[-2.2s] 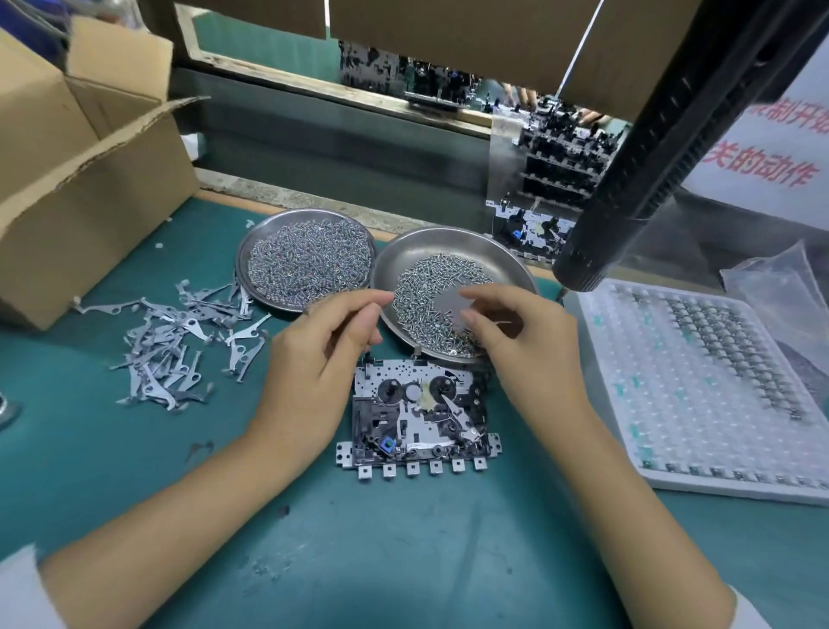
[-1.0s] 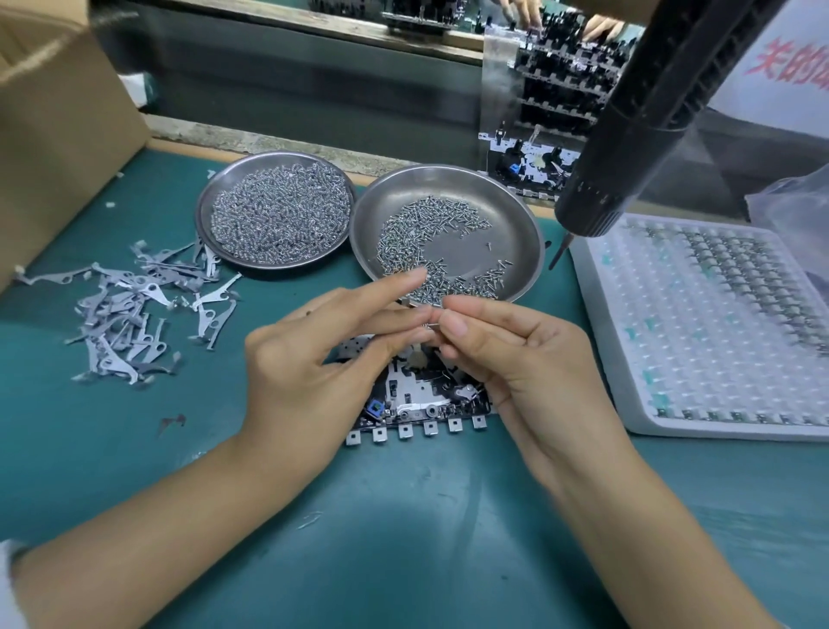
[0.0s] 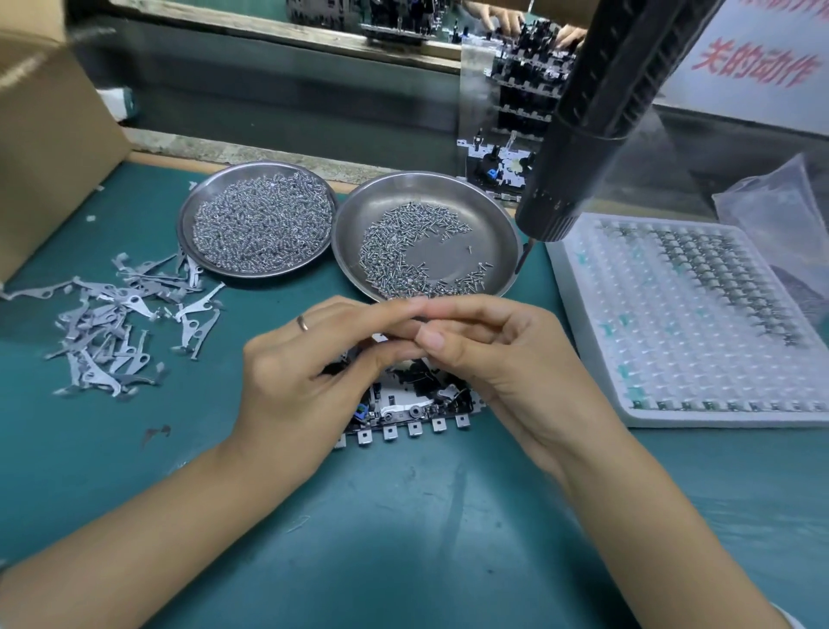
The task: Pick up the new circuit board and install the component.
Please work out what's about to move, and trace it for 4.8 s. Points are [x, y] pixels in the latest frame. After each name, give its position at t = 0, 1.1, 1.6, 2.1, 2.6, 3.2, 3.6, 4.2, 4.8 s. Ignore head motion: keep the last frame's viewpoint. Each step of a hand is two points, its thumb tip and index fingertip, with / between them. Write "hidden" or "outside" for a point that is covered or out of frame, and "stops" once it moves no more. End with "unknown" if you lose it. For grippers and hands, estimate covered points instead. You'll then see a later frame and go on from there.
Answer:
small silver and green component: hidden [693, 257] [672, 248] [583, 347] [438, 332] [435, 338] [423, 346] [395, 406] [389, 408]
tiny silver screw: [421, 323] [390, 290] [395, 294] [406, 309] [426, 320] [430, 337] hidden hidden hidden
left hand: [413, 336]/[413, 287] [375, 298]/[389, 278] [381, 302]/[392, 281] [404, 321]/[411, 290] [418, 335]/[433, 302] [427, 343]/[436, 319] [430, 351]/[426, 295] [362, 327]/[379, 317] [371, 355]/[391, 342]
right hand: [424, 342]/[412, 308] [715, 272]/[680, 266] [702, 247]/[667, 242] [576, 353]/[585, 348] [444, 350]/[441, 312] [436, 346]/[432, 321] [433, 357]/[422, 333] [406, 412]/[397, 400] [401, 407]/[394, 399]

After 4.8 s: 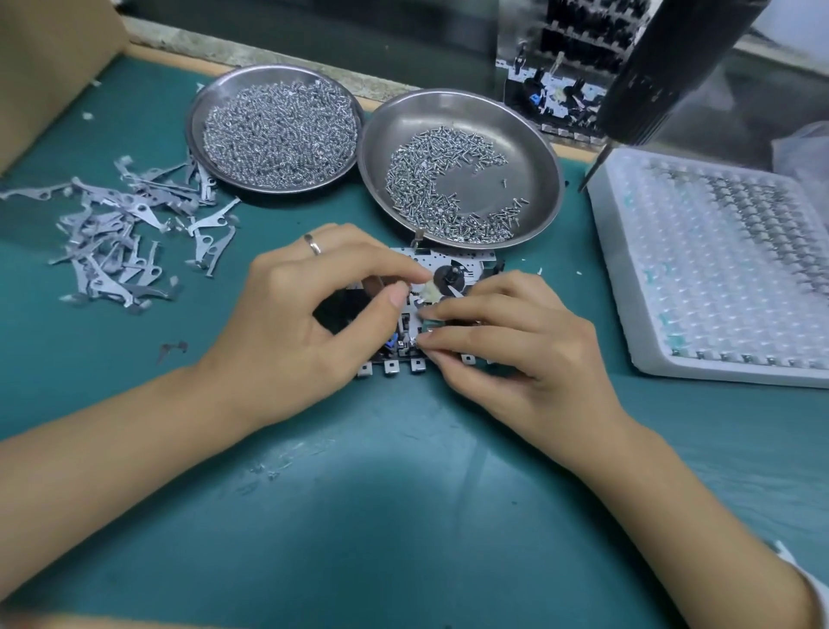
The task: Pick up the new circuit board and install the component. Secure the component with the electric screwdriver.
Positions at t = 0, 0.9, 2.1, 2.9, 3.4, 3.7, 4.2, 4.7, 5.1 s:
black electric screwdriver: [684, 42] [684, 42] outside [683, 8] [683, 9] [684, 9] [684, 10] [725, 13] [725, 13]
small silver and green component: [417, 340] [428, 331] [434, 331] [422, 331] [424, 332] [425, 333] [426, 335] [431, 333] [434, 329]
left hand: [406, 279]/[428, 266] [428, 350]/[440, 309] [431, 348]/[444, 319] [429, 354]/[423, 331] [431, 353]/[421, 333] [427, 353]/[418, 329] [425, 350]/[435, 324] [430, 345]/[432, 320] [426, 337]/[412, 320]
right hand: [429, 340]/[422, 331] [447, 333]/[431, 322] outside [543, 57]/[544, 76] unknown

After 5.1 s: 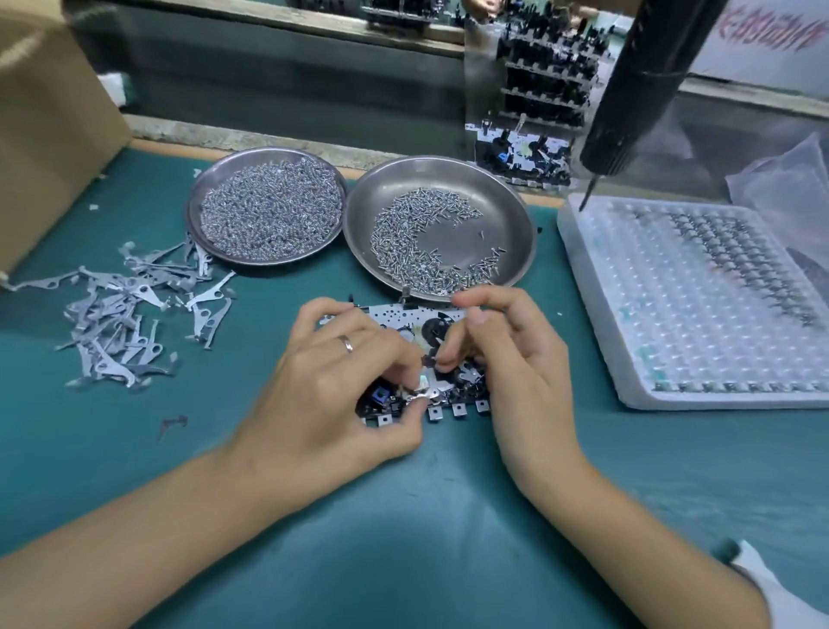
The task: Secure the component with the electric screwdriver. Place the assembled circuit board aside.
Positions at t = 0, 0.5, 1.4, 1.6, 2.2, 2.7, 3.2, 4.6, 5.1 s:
black and silver mechanism board: [418, 362] [418, 362] [418, 362] [418, 362] [418, 362] [403, 367] [483, 456] hidden hidden
black and silver mechanism board: [521, 154] [521, 154] [521, 154] [521, 154] [521, 154] [521, 154] [521, 154] [521, 154] [494, 117]
left hand: [417, 392]/[402, 377] [418, 391]/[377, 391] [430, 394]/[389, 388] [434, 397]/[396, 389] [431, 401]/[402, 376] [346, 284]/[359, 283] [378, 329]/[377, 322] [431, 179]/[434, 168] unknown
right hand: [468, 314]/[450, 305] [455, 320]/[440, 319] [456, 325]/[436, 318] [455, 334]/[431, 327] [454, 333]/[433, 335] [358, 401]/[366, 344] [416, 550]/[425, 508] [453, 299]/[436, 289] [454, 294]/[444, 298]

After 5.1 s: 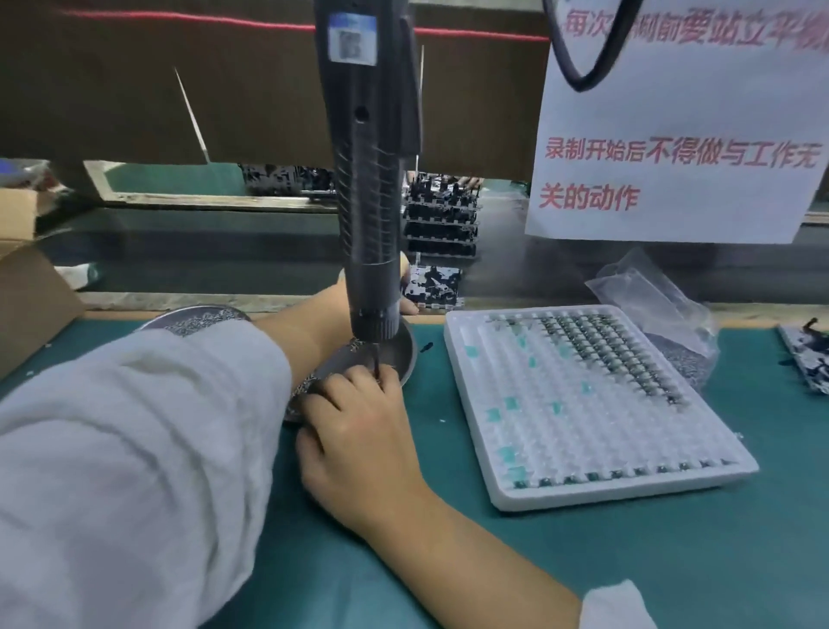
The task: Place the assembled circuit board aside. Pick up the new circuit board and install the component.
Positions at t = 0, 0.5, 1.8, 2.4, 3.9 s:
black and silver mechanism board: [351, 269] [335, 234] [227, 513] [231, 518] [231, 518]
flat gray metal lever: hidden hidden [144, 461] [282, 473] [253, 497]
right hand: [319, 414]/[322, 418] [325, 411]/[311, 401] [240, 541]/[254, 462] [296, 457]/[281, 448] [278, 499]/[263, 490]

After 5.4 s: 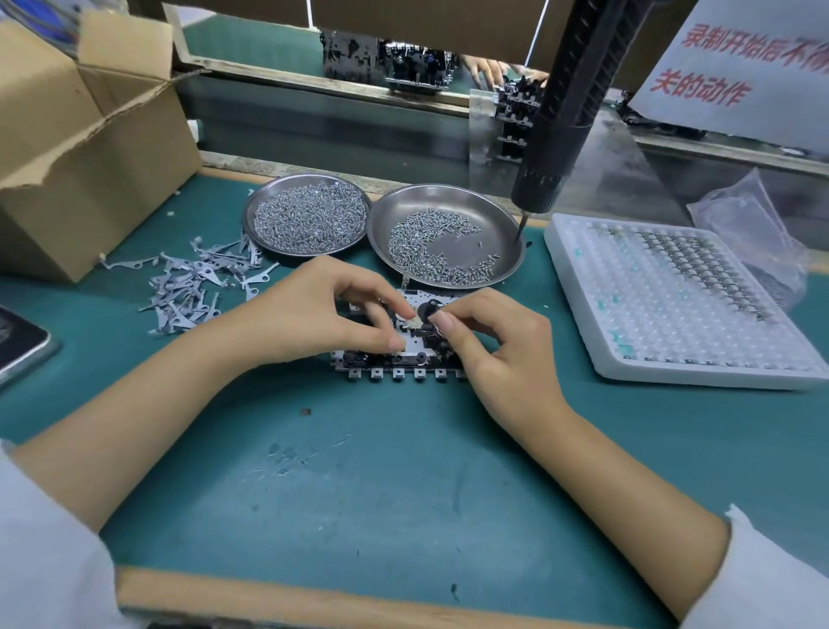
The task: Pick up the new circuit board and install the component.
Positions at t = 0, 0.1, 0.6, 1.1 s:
left hand: [406, 347]/[415, 321] [408, 348]/[417, 322] [396, 284]/[397, 285] [312, 228]/[309, 221]
right hand: [440, 314]/[437, 325] [438, 315]/[436, 327] [420, 355]/[420, 354] [415, 345]/[411, 342]

